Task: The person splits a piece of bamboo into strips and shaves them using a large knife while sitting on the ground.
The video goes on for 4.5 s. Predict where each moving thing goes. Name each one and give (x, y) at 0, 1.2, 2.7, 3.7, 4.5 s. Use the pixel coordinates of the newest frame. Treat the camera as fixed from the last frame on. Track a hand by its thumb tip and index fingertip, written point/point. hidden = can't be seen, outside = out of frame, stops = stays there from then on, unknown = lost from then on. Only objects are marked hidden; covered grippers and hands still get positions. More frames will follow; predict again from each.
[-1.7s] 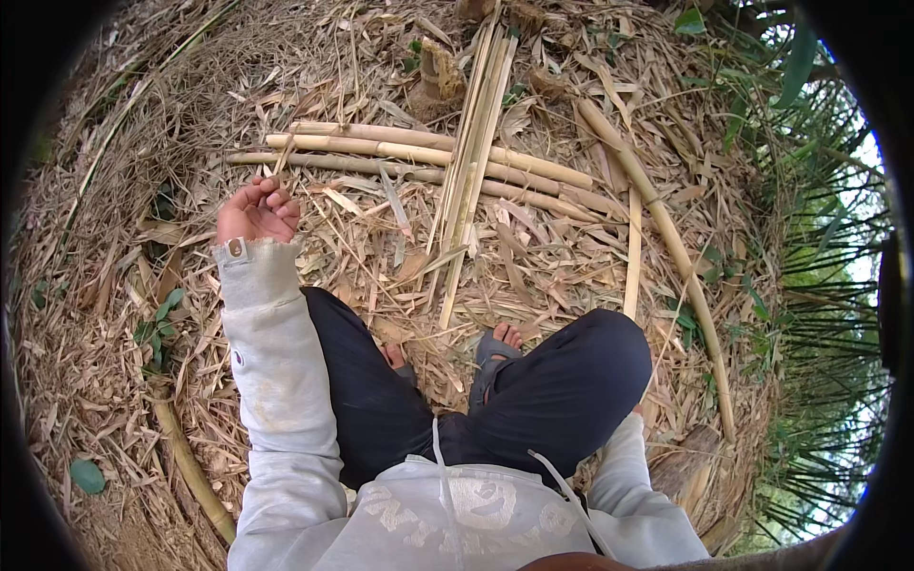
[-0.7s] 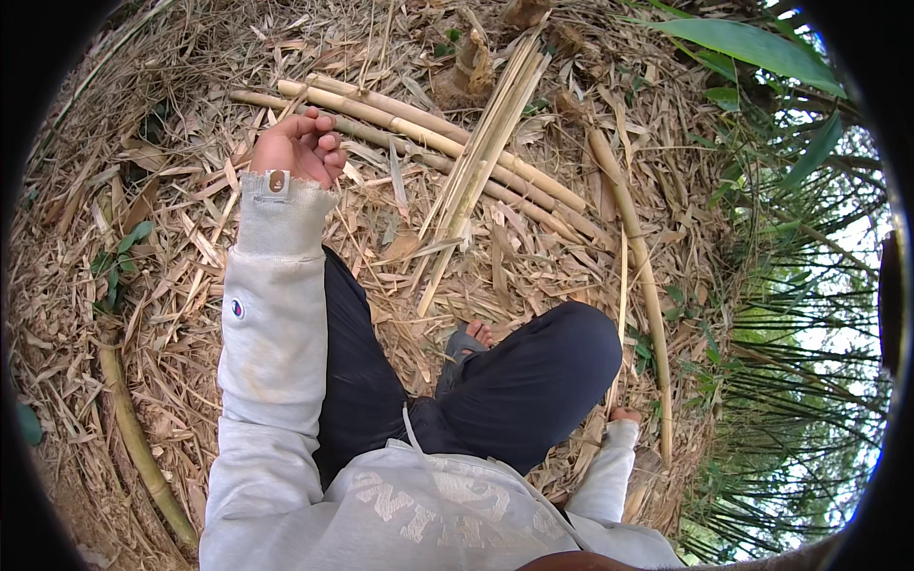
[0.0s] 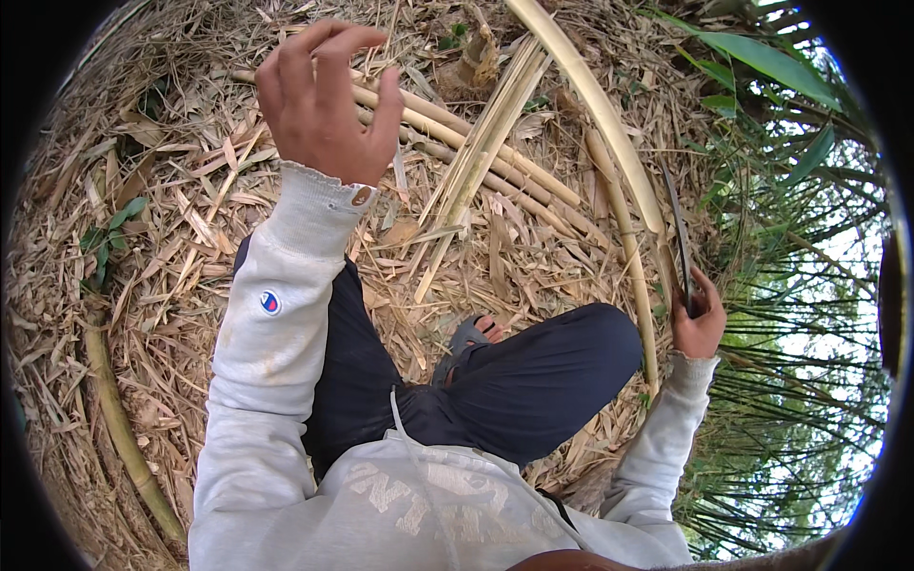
large dark knife with wooden handle: (681, 243) (625, 136) (522, 57) outside outside
long split bamboo slat: (617, 140) (447, 125) (383, 37) (430, 34) (439, 47)
left hand: (379, 53)/(362, 25) (453, 157)/(406, 131) (420, 26)/(404, 16) (452, 48)/(435, 43) (459, 62)/(445, 54)
right hand: (679, 296)/(693, 271) (602, 134)/(589, 155) (510, 92)/(487, 100) (704, 24)/(646, 23) (705, 2)/(670, 22)

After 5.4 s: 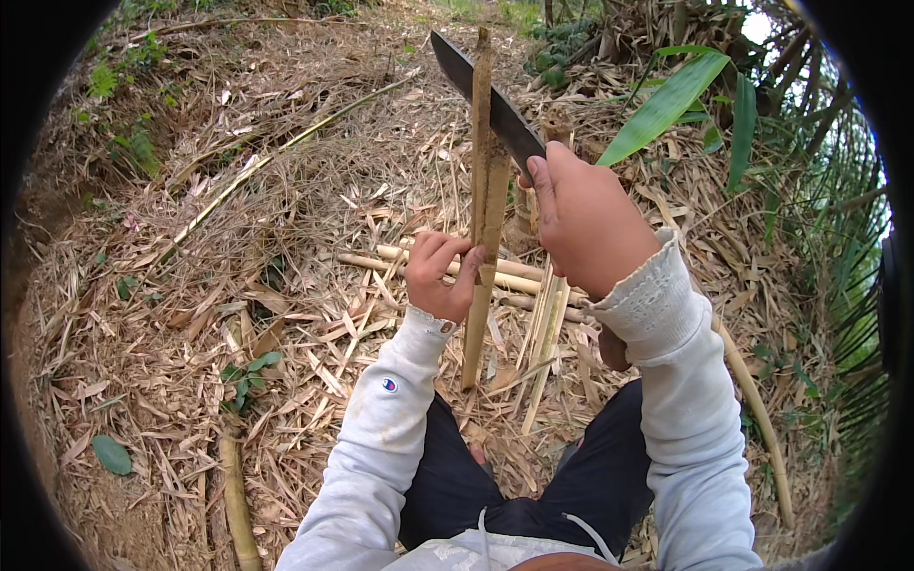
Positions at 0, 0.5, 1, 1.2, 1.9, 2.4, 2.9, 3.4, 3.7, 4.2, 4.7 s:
large dark knife with wooden handle: (524, 146) (541, 201) (519, 217) (526, 231) (419, 249) (387, 266) (407, 287) (360, 271) (338, 228) (336, 213) (293, 227)
long split bamboo slat: (487, 221) (505, 251) (494, 245) (500, 224) (452, 232) (459, 253) (472, 272) (389, 269) (384, 259) (391, 273) (355, 284)
left hand: (476, 249)/(469, 244) (462, 242)/(462, 250) (457, 289)/(460, 293) (507, 284)/(482, 293) (363, 330)/(346, 326) (329, 327)/(316, 314) (357, 323)/(342, 304) (315, 337)/(303, 330) (304, 300)/(290, 296) (315, 280)/(298, 294) (288, 302)/(276, 312)
right hand: (532, 162)/(539, 182) (542, 213)/(558, 221) (515, 237)/(502, 249) (517, 244)/(497, 256) (561, 179)/(552, 182) (428, 95)/(434, 113) (452, 175)/(460, 183) (634, 266)/(611, 272) (650, 489)/(649, 493) (733, 453)/(738, 453) (751, 414)/(768, 402)

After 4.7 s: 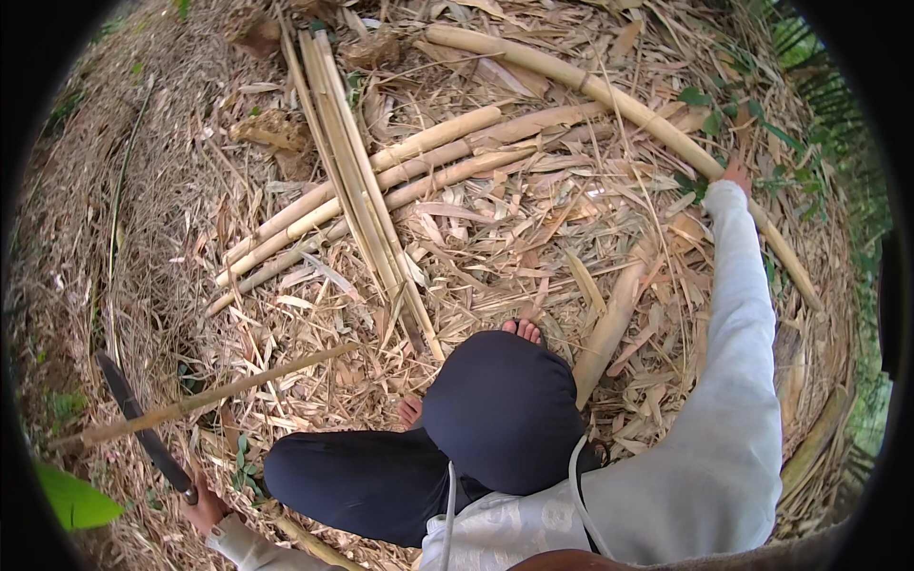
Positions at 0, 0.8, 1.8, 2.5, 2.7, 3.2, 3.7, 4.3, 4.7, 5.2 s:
large dark knife with wooden handle: (146, 434) (135, 421) (121, 394) (130, 327) (127, 336) (135, 346) (168, 346) (155, 336) (187, 333) (165, 311)
long split bamboo slat: (207, 397) (201, 393) (141, 372) (152, 313) (145, 320) (137, 323) (153, 319) (158, 317) (180, 314) (173, 294)
thick yellow bamboo pole: (671, 136) (690, 141) (424, 200) (191, 329) (219, 318) hidden (164, 345) hidden (174, 416) (172, 349)
left hand: (195, 473)/(199, 482) (178, 440)/(186, 452) (162, 434)/(171, 440) (165, 368)/(163, 366) (168, 379)/(165, 378) (170, 394)/(169, 397) (194, 393)/(190, 392) (184, 382)/(182, 384) (203, 377)/(202, 376) (193, 360)/(190, 361)
right hand: (714, 180)/(731, 157) (728, 189)/(731, 167) (595, 391)/(601, 356) (360, 414)/(315, 345) (369, 395)/(330, 319) unknown

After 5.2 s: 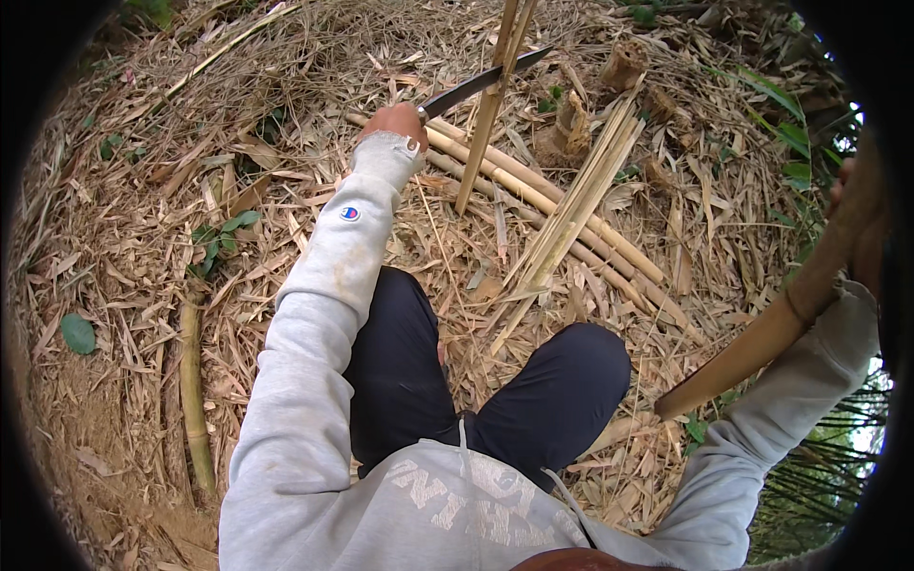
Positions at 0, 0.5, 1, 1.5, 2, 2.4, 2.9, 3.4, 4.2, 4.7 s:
large dark knife with wooden handle: (467, 89) (471, 110) (457, 127) (424, 166) (443, 166) (465, 168) (497, 205) (511, 262) (499, 271) (484, 266)
long split bamboo slat: (493, 97) (492, 90) (485, 114) (418, 90) (444, 87) (468, 67) (515, 83) (572, 106) (504, 89) (447, 92)
thick yellow bamboo pole: (648, 193) (652, 186) (610, 221) (616, 265) (645, 299) (712, 353) stops
left hand: (416, 129)/(404, 125) (429, 152)/(425, 147) (437, 162)/(430, 158) (413, 184)/(402, 176) (413, 176)/(405, 171) (430, 183)/(426, 176) (483, 223)/(456, 207) (517, 276)/(508, 272) (516, 99)/(503, 86) (460, 89)/(450, 85)

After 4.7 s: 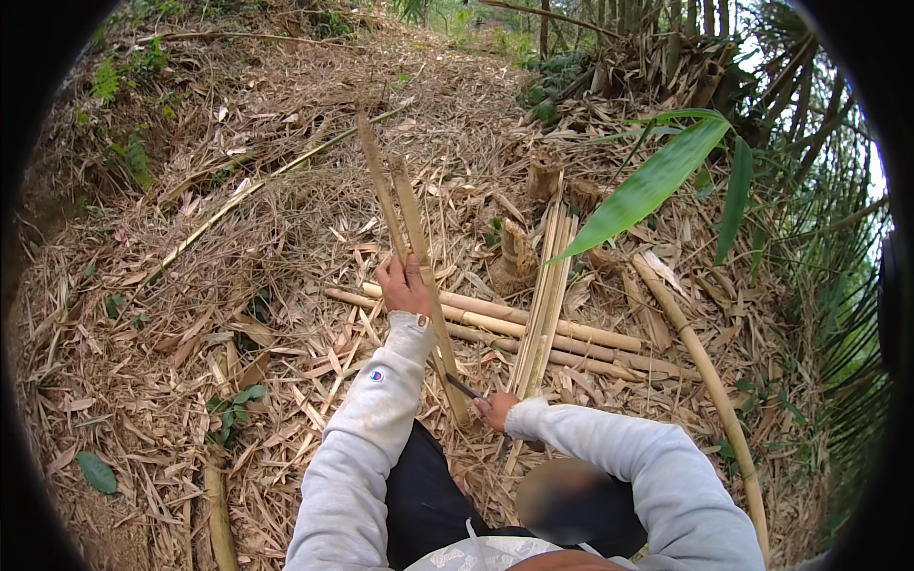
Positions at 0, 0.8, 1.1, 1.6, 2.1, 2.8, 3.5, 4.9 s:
large dark knife with wooden handle: (477, 400) (457, 405) (477, 411) (480, 426) (484, 417) hidden hidden (449, 463)
long split bamboo slat: (404, 261) (376, 265) (368, 268) (335, 253) (235, 265) (238, 294) (277, 278) (398, 369)
short narrow bamboo strip: hidden (411, 289) (478, 323) (478, 323) (478, 323) (478, 323) (470, 309) (389, 349)
left hand: (413, 256)/(405, 254) (379, 257)/(374, 275) (371, 263)/(375, 282) (344, 255)/(364, 262) (243, 257)/(269, 263) (238, 285)/(265, 292) (275, 271)/(298, 278) (275, 381)/(306, 374)
right hand: (472, 402)/(491, 416) (456, 414)/(468, 426) (481, 418)/(477, 435) (485, 442)/(491, 457) (484, 441)/(488, 443) (483, 418)/(488, 416) (474, 384)/(485, 370) (515, 334)/(494, 347)

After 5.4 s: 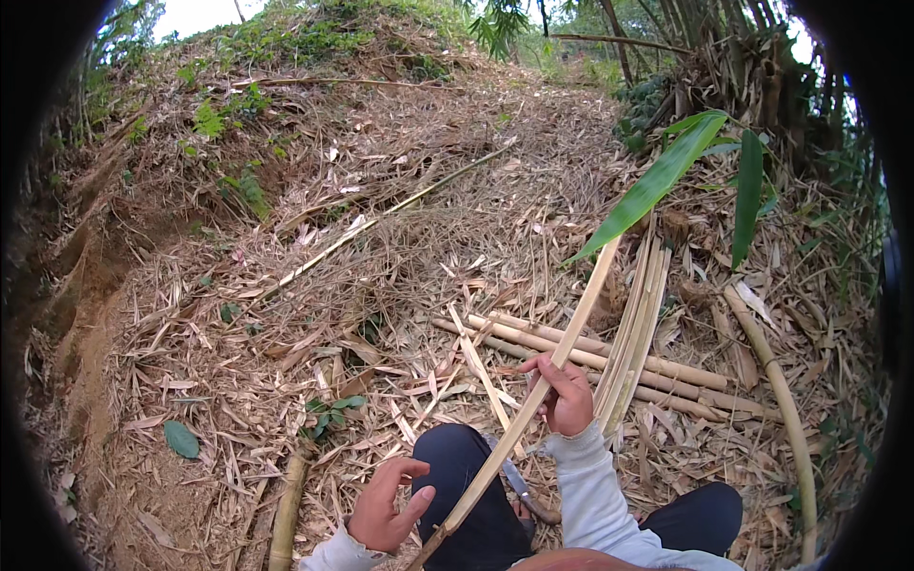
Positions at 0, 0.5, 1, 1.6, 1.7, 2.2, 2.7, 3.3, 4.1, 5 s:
large dark knife with wooden handle: (517, 482) (517, 482) (517, 482) (517, 491) (522, 484) (556, 356) (623, 290) (519, 352) (514, 375) (572, 341)
long split bamboo slat: (536, 400) (499, 396) (496, 374) (519, 372) (525, 378) (525, 368) (532, 363) (549, 370) (555, 393) (556, 397)
left hand: (432, 491)/(427, 471) (482, 401)/(498, 435) (489, 350)/(511, 361) (516, 350)/(534, 358) (522, 351)/(540, 358) (525, 345)/(544, 349) (528, 364)/(544, 384) (545, 370)/(554, 390) (555, 403)/(558, 418) (552, 404)/(553, 425)
right hand: (547, 357)/(525, 370) (591, 381)/(574, 391) (531, 519)/(539, 501) (525, 510)/(537, 496) (528, 501)/(542, 501) (602, 379)/(618, 381) (664, 330)/(663, 337) (605, 392)/(600, 366) (578, 414)/(609, 386) (630, 363)/(655, 352)

